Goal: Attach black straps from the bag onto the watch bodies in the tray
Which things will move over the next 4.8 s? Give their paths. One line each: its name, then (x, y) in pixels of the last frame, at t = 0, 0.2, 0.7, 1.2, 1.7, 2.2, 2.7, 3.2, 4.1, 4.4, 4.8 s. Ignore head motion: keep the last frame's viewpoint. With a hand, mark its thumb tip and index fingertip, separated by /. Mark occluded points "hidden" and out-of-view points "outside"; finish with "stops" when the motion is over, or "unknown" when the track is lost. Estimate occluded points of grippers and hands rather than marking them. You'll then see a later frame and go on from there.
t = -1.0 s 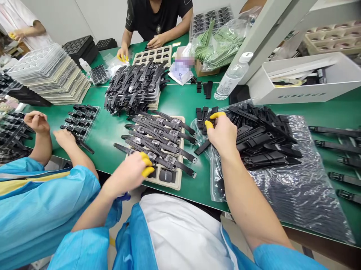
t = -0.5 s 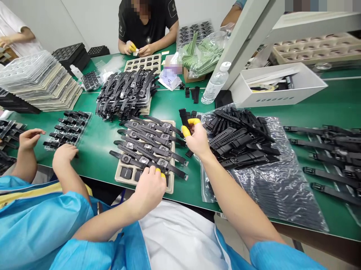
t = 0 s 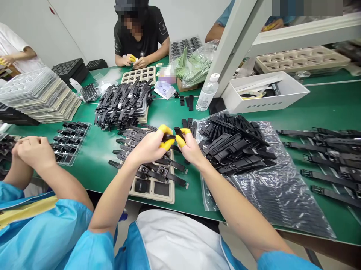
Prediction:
black watch body: (168, 138) (171, 129) (177, 135) (177, 138) (178, 138) (177, 136) (174, 140) (175, 137) (176, 135) (175, 135) (173, 138)
black perforated strap: (179, 136) (183, 132) (181, 147) (181, 145) (180, 144) (182, 141) (180, 145) (182, 140) (183, 138) (183, 140) (182, 142)
left hand: (171, 142)/(172, 137) (170, 132)/(173, 126) (169, 141)/(178, 129) (169, 142)/(180, 133) (170, 142)/(180, 132) (175, 140)/(179, 131) (173, 144)/(175, 138) (171, 138)/(177, 132) (171, 139)/(178, 130) (172, 137)/(178, 131) (170, 140)/(175, 135)
right hand: (175, 137)/(177, 133) (178, 133)/(180, 136) (176, 137)/(179, 144) (177, 139)/(181, 150) (177, 137)/(180, 147) (180, 132)/(186, 147) (174, 137)/(182, 148) (178, 133)/(182, 140) (180, 132)/(183, 137) (179, 132)/(181, 137) (177, 131)/(180, 137)

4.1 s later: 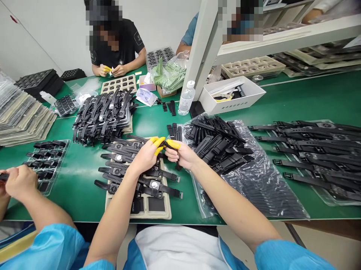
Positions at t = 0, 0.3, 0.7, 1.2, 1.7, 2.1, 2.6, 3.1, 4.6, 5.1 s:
black watch body: (163, 144) (163, 145) (161, 147) (160, 144) (128, 134) (129, 134) (160, 145) (161, 146) (162, 145) (157, 139)
black perforated strap: (171, 148) (172, 149) (171, 151) (172, 149) (147, 143) (147, 147) (156, 163) (157, 164) (159, 164) hidden
left hand: (159, 149)/(165, 139) (160, 147)/(164, 140) (158, 150)/(163, 144) (161, 147)/(163, 139) (135, 128)/(131, 132) (137, 130)/(133, 129) (156, 148)/(166, 140) (157, 148)/(166, 140) (162, 149)/(167, 139) (149, 143)/(157, 131)
right hand: (166, 142)/(170, 147) (166, 142)/(169, 146) (163, 142)/(167, 146) (166, 140)/(168, 143) (160, 148)/(161, 156) (164, 144)/(166, 144) (162, 148)/(165, 151) (162, 149)/(165, 152) (164, 145)/(169, 148) (165, 146)/(166, 148)

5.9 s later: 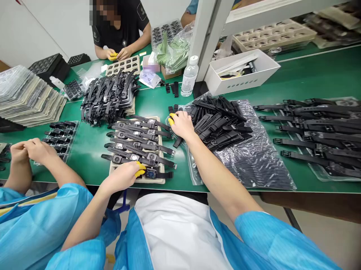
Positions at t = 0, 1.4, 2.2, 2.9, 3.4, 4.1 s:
black watch body: hidden (133, 174) (160, 120) (161, 122) (160, 124) (152, 120)
black perforated strap: (177, 140) (181, 138) (166, 129) stops
left hand: (138, 171)/(144, 172) (132, 176)/(130, 178) (157, 126)/(165, 118) (156, 127)/(164, 117) (159, 130)/(164, 121) (158, 121)/(157, 118)
right hand: (171, 120)/(169, 117) (183, 140)/(181, 138) (160, 124)/(164, 127) (161, 122)/(164, 127) (161, 122)/(166, 128) (160, 120)/(162, 130)

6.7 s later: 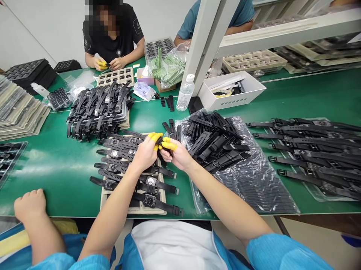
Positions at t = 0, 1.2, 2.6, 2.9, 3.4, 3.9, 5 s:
black watch body: (159, 140) (161, 143) (146, 132) (118, 154) (131, 209) (132, 203) (132, 203)
black perforated strap: (155, 159) (158, 162) hidden (88, 159) (95, 213) (98, 188) (103, 189)
black buckle strap: (168, 150) (170, 150) (162, 137) (138, 157) (152, 212) stops
left hand: (154, 145)/(162, 135) (157, 148)/(166, 135) (145, 137)/(150, 127) (121, 156)/(124, 155) (113, 213)/(123, 212) (116, 198)/(118, 193) (103, 208)/(106, 212)
right hand: (161, 143)/(165, 146) (164, 144)/(168, 149) (163, 145)/(164, 143) (167, 137)/(166, 137) (171, 141)/(169, 135) (171, 138)/(170, 139) (171, 137)/(170, 135)

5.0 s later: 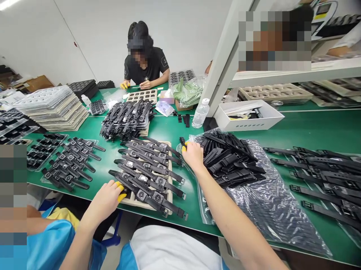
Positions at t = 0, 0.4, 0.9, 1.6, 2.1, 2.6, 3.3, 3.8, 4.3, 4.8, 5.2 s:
black watch body: (122, 192) (150, 145) (169, 149) (171, 150) (166, 146) (154, 139) (169, 149) (168, 151) (157, 145) (125, 192) (125, 192)
black perforated strap: (183, 143) (181, 145) (176, 158) (179, 156) (181, 158) (163, 157) (165, 164) (149, 171) (133, 177) (116, 185) (114, 185)
black buckle strap: hidden (181, 161) hidden hidden hidden (181, 152) (178, 155) (177, 157) (171, 152) (139, 201) (139, 201)
left hand: (118, 194)/(119, 198) (151, 150)/(152, 144) (163, 153)/(174, 145) (168, 154)/(174, 146) (169, 148)/(169, 144) (159, 137)/(155, 133) (166, 151)/(175, 144) (168, 154)/(174, 148) (149, 146)/(155, 140) (113, 188)/(117, 193) (120, 183)/(118, 185)
right hand: (185, 147)/(185, 146) (178, 148)/(179, 147) (171, 152)/(171, 156) (174, 148)/(177, 155) (175, 145)/(173, 150) (173, 146)/(174, 148) (173, 149)/(174, 152) (171, 151)/(174, 154) (168, 155)/(168, 156) (167, 161)/(165, 161) (167, 161)/(166, 161)

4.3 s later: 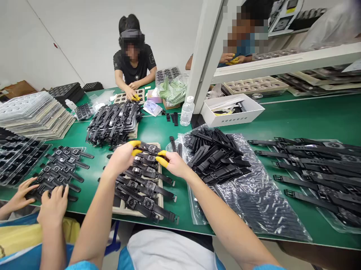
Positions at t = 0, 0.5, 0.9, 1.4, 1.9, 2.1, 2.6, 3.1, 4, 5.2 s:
black watch body: (148, 203) (148, 203) (148, 203) (148, 203) (149, 206) (150, 204) (136, 207) (146, 248) hidden hidden
black watch body: (131, 202) (131, 202) (131, 202) (131, 202) (130, 204) (131, 202) (116, 200) (138, 213) hidden hidden
black watch body: (144, 149) (114, 202) (114, 202) (114, 202) (109, 200) (109, 198) (97, 192) (134, 180) hidden hidden
black perforated strap: (133, 194) (133, 194) (133, 194) (133, 194) (129, 194) (129, 192) (119, 188) (148, 216) hidden hidden
black buckle strap: (165, 213) (165, 213) (165, 213) (165, 213) (165, 216) (165, 215) (154, 231) (145, 263) hidden hidden
black perforated strap: (119, 194) (119, 194) (119, 194) (119, 194) (109, 191) (110, 188) (102, 183) (142, 184) hidden hidden
black buckle strap: (147, 213) (147, 213) (147, 213) (147, 213) (149, 216) (150, 214) (131, 222) (134, 242) hidden hidden
black perforated strap: (121, 186) (104, 196) (102, 196) (102, 196) (91, 195) (88, 191) (89, 182) (134, 165) hidden hidden
black buckle strap: (158, 155) (129, 211) (129, 211) (129, 211) (124, 209) (125, 208) (108, 206) (133, 207) hidden hidden
beige watch tray: (135, 178) (135, 178) (138, 181) (138, 178) (132, 180) (130, 180) (130, 184) (176, 218) (350, 177) (351, 175)
left hand: (136, 152)/(142, 144) (100, 200)/(105, 205) (108, 194)/(106, 196) (103, 214)/(104, 212) (97, 207)/(102, 199) (115, 211)/(115, 195) (110, 199)/(112, 188) (129, 200)/(133, 196) (138, 191)/(145, 187) (140, 194)/(147, 188)
right hand: (155, 159)/(156, 159) (155, 165)/(154, 165) (156, 164)/(155, 164) (156, 162)/(154, 162) (160, 155)/(161, 160) (163, 152)/(165, 158) (181, 131)/(180, 133) (227, 196)/(211, 201) outside outside

